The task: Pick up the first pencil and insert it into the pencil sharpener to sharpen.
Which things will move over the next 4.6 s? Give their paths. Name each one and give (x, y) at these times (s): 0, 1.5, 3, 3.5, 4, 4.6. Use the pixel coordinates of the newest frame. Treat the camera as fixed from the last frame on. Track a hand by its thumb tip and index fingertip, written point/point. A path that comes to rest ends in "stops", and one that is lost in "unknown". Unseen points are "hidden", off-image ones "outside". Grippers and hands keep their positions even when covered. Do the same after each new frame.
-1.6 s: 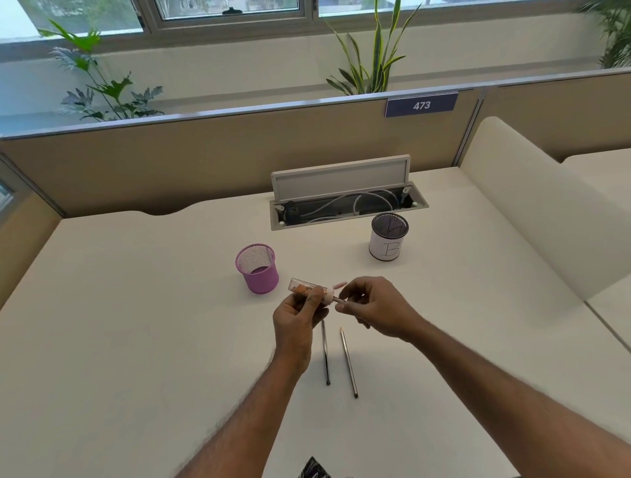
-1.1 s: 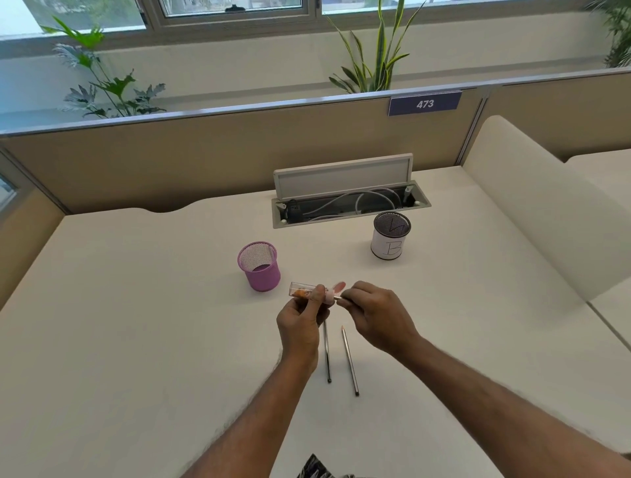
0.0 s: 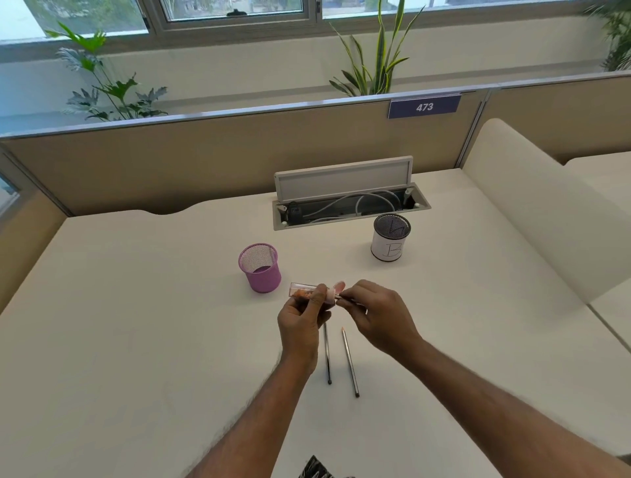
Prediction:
clear and pink pencil sharpener: (313, 293) (313, 291) (311, 289) (316, 288) (316, 285) (284, 276)
dark striped pencil: (357, 306) (356, 303) (356, 300) (358, 299) (358, 300) (370, 309)
left hand: (322, 288)/(325, 292) (325, 288)/(326, 291) (320, 285)/(323, 289) (324, 290)/(330, 288) (324, 289)/(330, 283) (291, 280)/(299, 272)
right hand: (340, 298)/(342, 299) (341, 297)/(343, 298) (339, 296)/(340, 295) (341, 297)/(343, 302) (340, 295)/(342, 305) (355, 294)/(350, 308)

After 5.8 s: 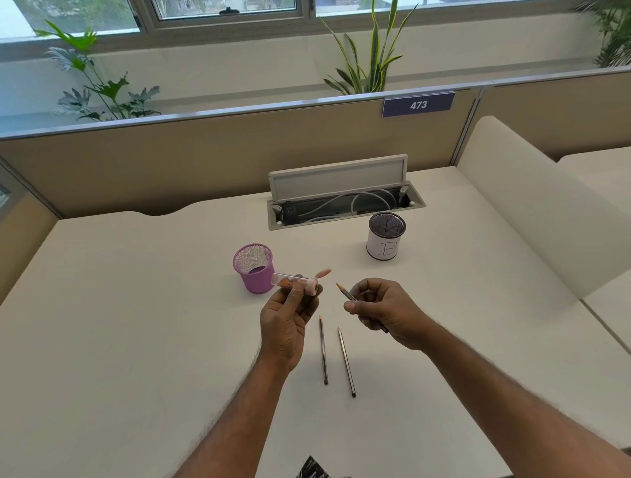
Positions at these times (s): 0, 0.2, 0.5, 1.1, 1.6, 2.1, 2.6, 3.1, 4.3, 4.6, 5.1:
clear and pink pencil sharpener: (295, 283) (294, 283) (298, 282) (300, 284) (307, 283) (313, 282) (309, 284) (310, 283) (294, 283) (297, 285) (301, 287)
dark striped pencil: (362, 307) (355, 305) (350, 303) (350, 301) (352, 296) (357, 300) (353, 297) (354, 297) (366, 311) (367, 312) (354, 305)
left hand: (299, 285)/(306, 277) (298, 285)/(305, 277) (300, 285)/(309, 277) (307, 288)/(313, 280) (314, 286)/(322, 279) (321, 286)/(329, 279) (318, 286)/(323, 284) (318, 287)/(324, 284) (299, 287)/(307, 278) (302, 289)/(311, 281) (306, 290)/(315, 283)
right hand: (346, 308)/(352, 302) (344, 297)/(346, 305) (342, 296)/(339, 302) (334, 296)/(334, 296) (334, 294)/(335, 289) (341, 295)/(340, 304) (335, 295)/(341, 295) (335, 296)/(339, 303) (355, 294)/(347, 314) (354, 298)/(349, 305) (346, 297)/(337, 304)

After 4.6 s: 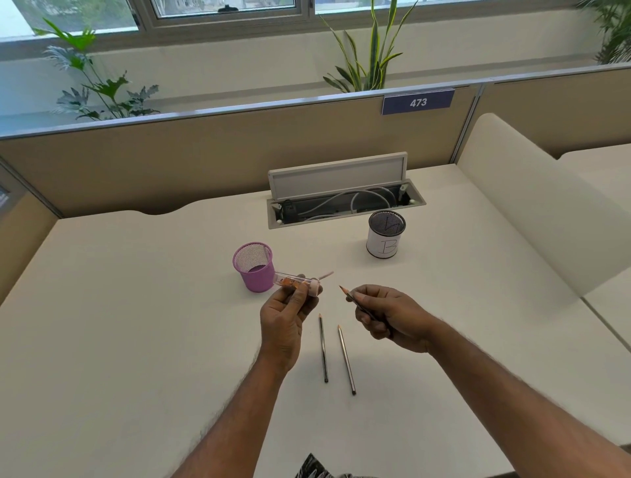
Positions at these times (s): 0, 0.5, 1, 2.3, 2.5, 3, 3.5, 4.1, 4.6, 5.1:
clear and pink pencil sharpener: (297, 283) (301, 285) (302, 286) (306, 287) (308, 288) (314, 288) (315, 287) (285, 283) (295, 300) (292, 311)
dark striped pencil: (367, 310) (354, 304) (353, 308) (353, 296) (352, 297) (357, 301) (361, 307) (373, 314) (377, 317) (375, 325)
left hand: (302, 287)/(310, 280) (306, 288)/(315, 281) (308, 289)/(316, 282) (316, 291)/(322, 284) (316, 291)/(324, 285) (323, 293)/(328, 287) (323, 294)/(327, 287) (293, 287)/(300, 279) (301, 303)/(308, 298) (299, 314)/(305, 310)
right hand: (354, 296)/(349, 304) (346, 295)/(337, 302) (343, 299)/(337, 305) (334, 298)/(341, 295) (334, 300)/(338, 298) (341, 303)/(346, 305) (341, 297)/(341, 310) (358, 299)/(351, 311) (366, 316)/(369, 318) (369, 326)/(371, 323)

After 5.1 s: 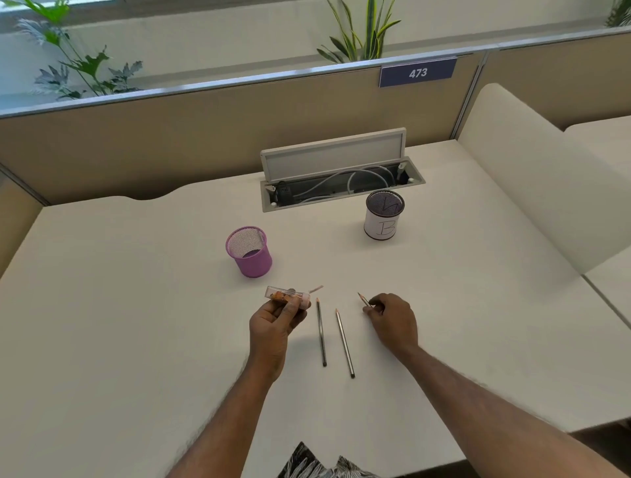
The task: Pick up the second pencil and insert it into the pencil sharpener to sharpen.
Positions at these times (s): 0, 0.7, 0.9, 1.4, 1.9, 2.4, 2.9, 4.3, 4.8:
clear and pink pencil sharpener: (288, 297) (287, 303) (287, 302) (286, 300) (282, 292) (288, 285) (290, 284) (296, 274) (295, 269)
dark striped pencil: (345, 343) (345, 343) (345, 343) (346, 342) (351, 318) (342, 313) (346, 297) (351, 288) (351, 283)
left hand: (295, 300)/(301, 295) (294, 305)/(301, 302) (294, 305)/(301, 301) (293, 304)/(300, 300) (289, 294)/(297, 290) (294, 288)/(305, 283) (296, 286)/(305, 279) (307, 276)/(315, 274) (305, 273)/(312, 267)
right hand: (367, 309)/(369, 306) (365, 310)/(371, 310) (365, 312)/(371, 309) (341, 338)/(349, 340) (354, 323)/(349, 317) (342, 315)/(336, 309) (343, 293)/(343, 289) (337, 286)/(340, 288) (333, 282)/(336, 273)

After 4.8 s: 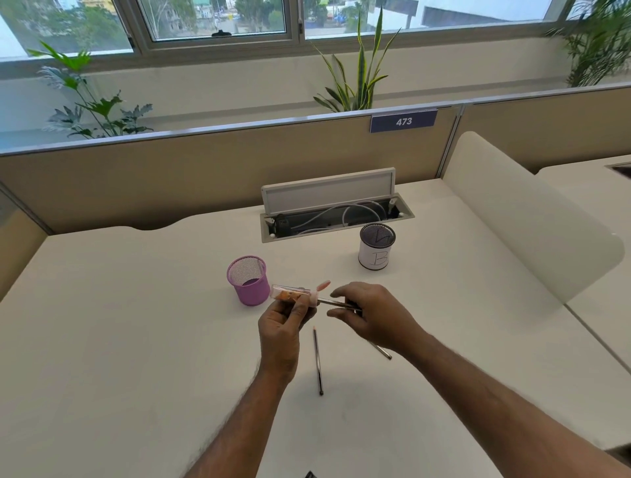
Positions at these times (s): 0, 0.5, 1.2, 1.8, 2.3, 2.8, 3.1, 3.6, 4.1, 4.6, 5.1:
clear and pink pencil sharpener: (295, 295) (300, 298) (302, 302) (305, 299) (300, 301) (293, 301) (300, 302) (303, 304) (306, 302) stops
dark striped pencil: (347, 306) (349, 308) (352, 316) (353, 319) (351, 317) (350, 313) (353, 311) (352, 310) (350, 309) (360, 313) (351, 316)
left hand: (304, 298)/(310, 293) (303, 296)/(314, 292) (306, 301)/(315, 297) (308, 299)/(317, 292) (303, 300)/(313, 294) (296, 296)/(307, 294) (291, 298)/(304, 295) (296, 302)/(312, 300) (298, 301)/(309, 296) (296, 297)/(305, 290) (298, 294)/(301, 287)
right hand: (330, 307)/(333, 299) (336, 304)/(338, 306) (329, 310)/(336, 328) (339, 323)/(342, 315) (337, 310)/(339, 324) (337, 310)/(338, 315) (341, 307)/(343, 313) (338, 307)/(340, 312) (334, 305)/(337, 307) (349, 292)/(337, 309) (338, 308)/(337, 318)

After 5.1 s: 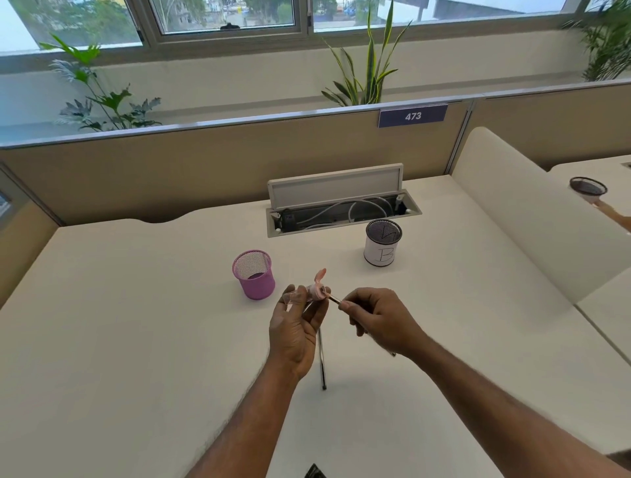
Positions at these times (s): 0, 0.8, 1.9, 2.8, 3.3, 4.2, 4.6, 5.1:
dark striped pencil: (355, 312) (354, 301) (353, 299) (360, 308) (359, 305) (360, 302) (359, 303) (364, 307)
left hand: (303, 289)/(306, 282) (309, 294)/(312, 289) (309, 289)/(311, 288) (320, 299)/(320, 292) (315, 294)/(317, 293) (317, 294)/(320, 294) (318, 297)/(322, 295) (321, 301)/(323, 292)
right hand: (342, 304)/(342, 313) (341, 302)/(345, 299) (339, 298)/(345, 296) (346, 314)/(350, 312) (343, 303)/(349, 303) (343, 300)/(345, 297) (342, 304)/(347, 304) (346, 304)/(346, 312)

